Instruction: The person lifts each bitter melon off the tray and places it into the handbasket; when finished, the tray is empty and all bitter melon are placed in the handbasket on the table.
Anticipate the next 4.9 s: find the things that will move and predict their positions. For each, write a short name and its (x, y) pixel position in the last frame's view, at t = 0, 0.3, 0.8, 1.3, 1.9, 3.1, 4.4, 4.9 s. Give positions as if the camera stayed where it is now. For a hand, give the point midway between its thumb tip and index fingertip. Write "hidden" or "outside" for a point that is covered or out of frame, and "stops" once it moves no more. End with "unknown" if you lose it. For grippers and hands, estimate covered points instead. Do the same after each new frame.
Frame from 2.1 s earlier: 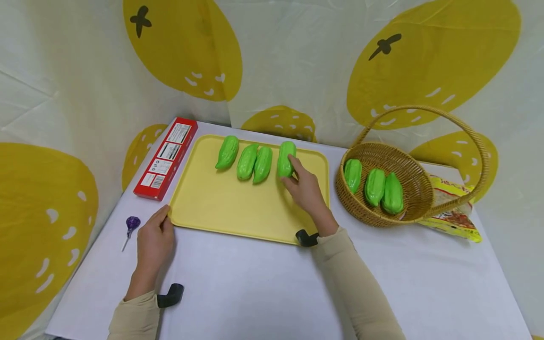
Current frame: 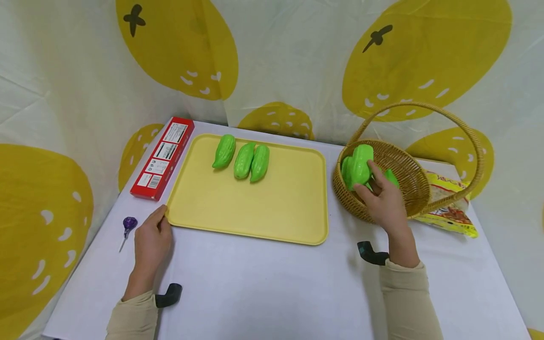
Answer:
green bitter melon: (361, 165) (367, 168) (366, 172) (367, 174) (365, 177) stops
right hand: (368, 171) (373, 172) (372, 174) (373, 178) (374, 179) (328, 168) (271, 167) (264, 166)

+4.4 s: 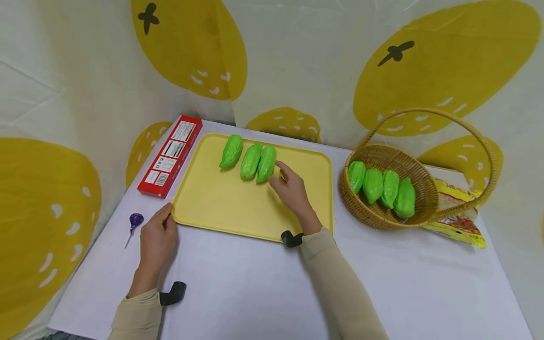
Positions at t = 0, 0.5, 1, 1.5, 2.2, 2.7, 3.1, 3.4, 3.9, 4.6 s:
green bitter melon: (266, 164) (266, 164) (266, 162) (267, 161) (272, 161) (287, 159) (313, 157) (335, 159) (377, 163) (406, 176)
right hand: (278, 169) (271, 167) (267, 165) (270, 165) (276, 166) (292, 167) (319, 167) (340, 169) (383, 172) (413, 182)

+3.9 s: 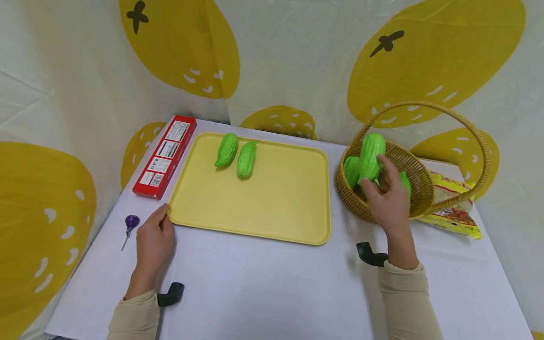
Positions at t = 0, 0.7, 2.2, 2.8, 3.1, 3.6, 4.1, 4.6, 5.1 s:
green bitter melon: (371, 158) (401, 170) (399, 178) stops
right hand: (378, 167) (408, 176) (395, 168) (329, 157) (303, 154) (273, 158) (256, 159) (250, 160) (249, 160)

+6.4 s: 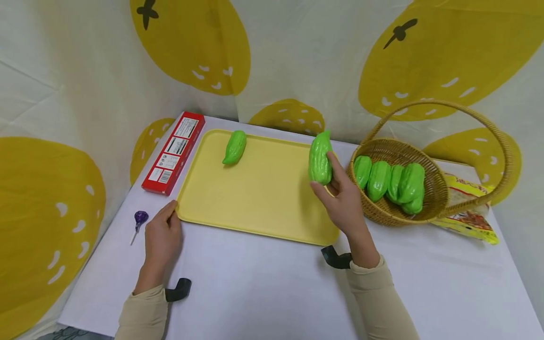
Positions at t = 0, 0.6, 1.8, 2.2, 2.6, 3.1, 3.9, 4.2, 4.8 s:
green bitter melon: (320, 159) (365, 162) (397, 174) (397, 176) (398, 178) (397, 176) (397, 179) stops
right hand: (326, 168) (370, 171) (404, 175) (404, 177) (406, 177) (407, 177) (407, 180) (403, 176) (354, 166)

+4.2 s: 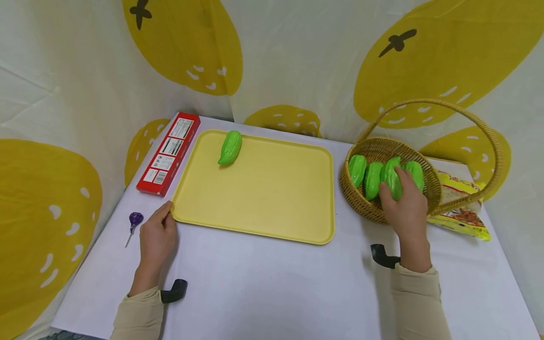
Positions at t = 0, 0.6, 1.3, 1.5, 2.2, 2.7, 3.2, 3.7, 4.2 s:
right hand: (397, 174) (349, 165) (298, 157) (283, 155) (247, 155) (235, 151) (225, 153) stops

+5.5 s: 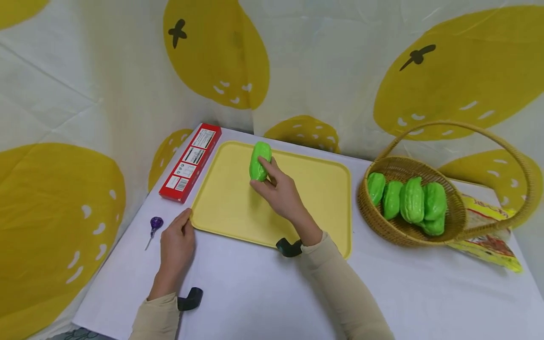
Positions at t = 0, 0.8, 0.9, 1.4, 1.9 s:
green bitter melon: (260, 161) (298, 167) (302, 168) (345, 171) (380, 177)
right hand: (260, 168) (298, 176) (304, 177) (347, 179) (381, 183)

